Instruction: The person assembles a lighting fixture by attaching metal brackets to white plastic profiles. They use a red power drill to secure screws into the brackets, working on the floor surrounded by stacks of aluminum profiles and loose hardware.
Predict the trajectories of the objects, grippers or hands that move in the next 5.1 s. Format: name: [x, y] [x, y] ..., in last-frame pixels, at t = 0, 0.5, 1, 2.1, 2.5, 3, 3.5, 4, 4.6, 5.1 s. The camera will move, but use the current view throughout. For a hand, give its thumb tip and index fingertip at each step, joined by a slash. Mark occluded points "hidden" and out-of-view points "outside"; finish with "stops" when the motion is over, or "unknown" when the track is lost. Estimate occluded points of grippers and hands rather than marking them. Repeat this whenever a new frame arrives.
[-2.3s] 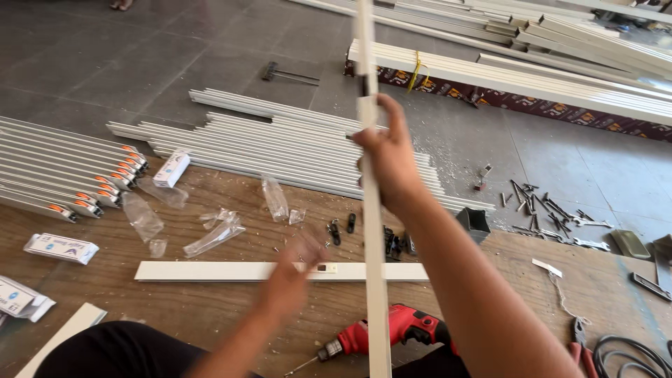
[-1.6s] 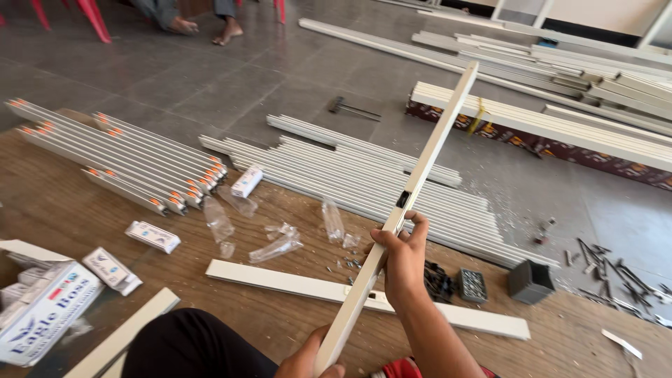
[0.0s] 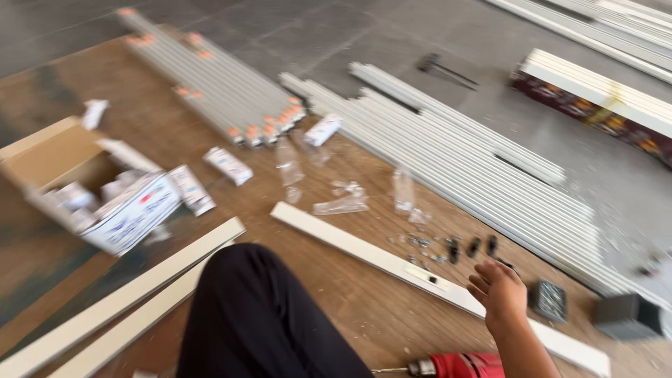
white profile with cream latch: [430, 281] [425, 276] [469, 165] [446, 289] stops
right hand: [488, 264]/[486, 261] [449, 303]/[456, 279] [499, 196]/[533, 166] [482, 321]/[487, 295] [466, 312]/[472, 297] stops

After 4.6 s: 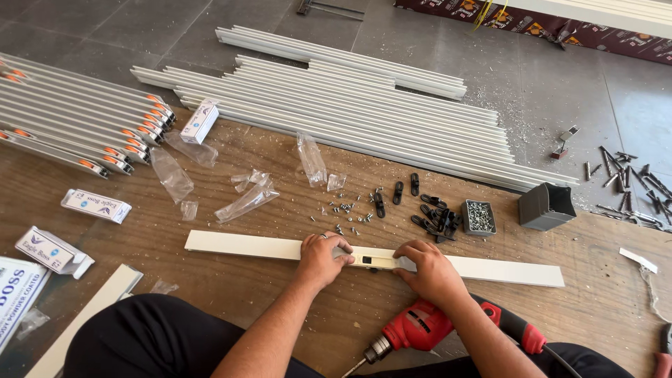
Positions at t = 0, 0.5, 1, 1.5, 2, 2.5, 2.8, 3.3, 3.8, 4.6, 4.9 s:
red power drill: [422, 327] [422, 327] [422, 327] [422, 327] [440, 320] [460, 266] [447, 283] [428, 284] [451, 289] [523, 275] [521, 257]
small metal screw: hidden hidden hidden hidden hidden hidden hidden hidden [320, 213] [380, 241] [403, 244]
left hand: [353, 260]/[348, 252] [354, 260]/[349, 253] [353, 260]/[348, 253] [319, 224]/[317, 211] [316, 218]/[314, 215] [317, 217]/[322, 213] [309, 219]/[318, 211] [311, 221]/[318, 214] [314, 214]/[321, 209] [365, 240]/[369, 244] [368, 267]/[369, 246]
right hand: [396, 272]/[397, 257] [398, 270]/[399, 257] [399, 269]/[400, 254] [449, 254]/[457, 250] [442, 282]/[467, 293] [482, 243]/[470, 282] [478, 260]/[457, 293] [469, 274]/[451, 288] [501, 292]/[461, 280] [554, 301]/[550, 260] [546, 286]/[539, 242]

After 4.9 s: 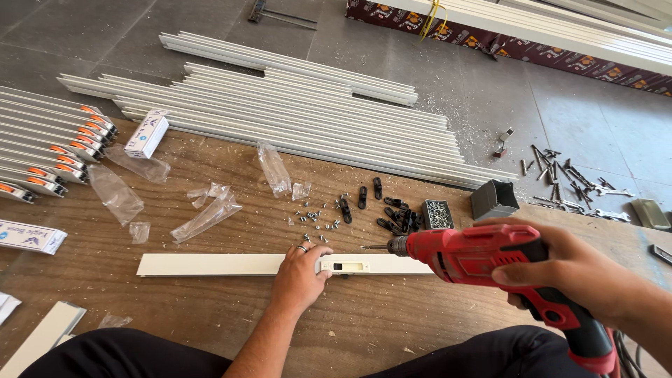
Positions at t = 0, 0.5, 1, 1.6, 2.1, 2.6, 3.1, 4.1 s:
white profile with cream latch: [336, 265] [336, 264] [338, 266] [338, 265] [338, 267] [338, 265] [340, 268] [354, 264]
red power drill: [478, 255] [453, 246] [446, 243] [408, 239] [383, 242] [383, 245] [376, 257] [393, 240]
small metal screw: [364, 248] [363, 251] [365, 262] [359, 262] [353, 263] [352, 264] hidden hidden
left hand: [330, 273]/[330, 252] [333, 276]/[333, 263] [334, 278]/[334, 264] [334, 276]/[334, 264] [334, 276]/[335, 263] [334, 276]/[335, 264] [336, 276]/[336, 264] [370, 276]/[367, 263]
right hand: [494, 276]/[485, 235] [473, 269]/[462, 231] [460, 266]/[452, 228] [422, 267]/[417, 230] [408, 274]/[398, 230] [408, 278]/[401, 237] [410, 286]/[395, 248] [402, 264]/[410, 235]

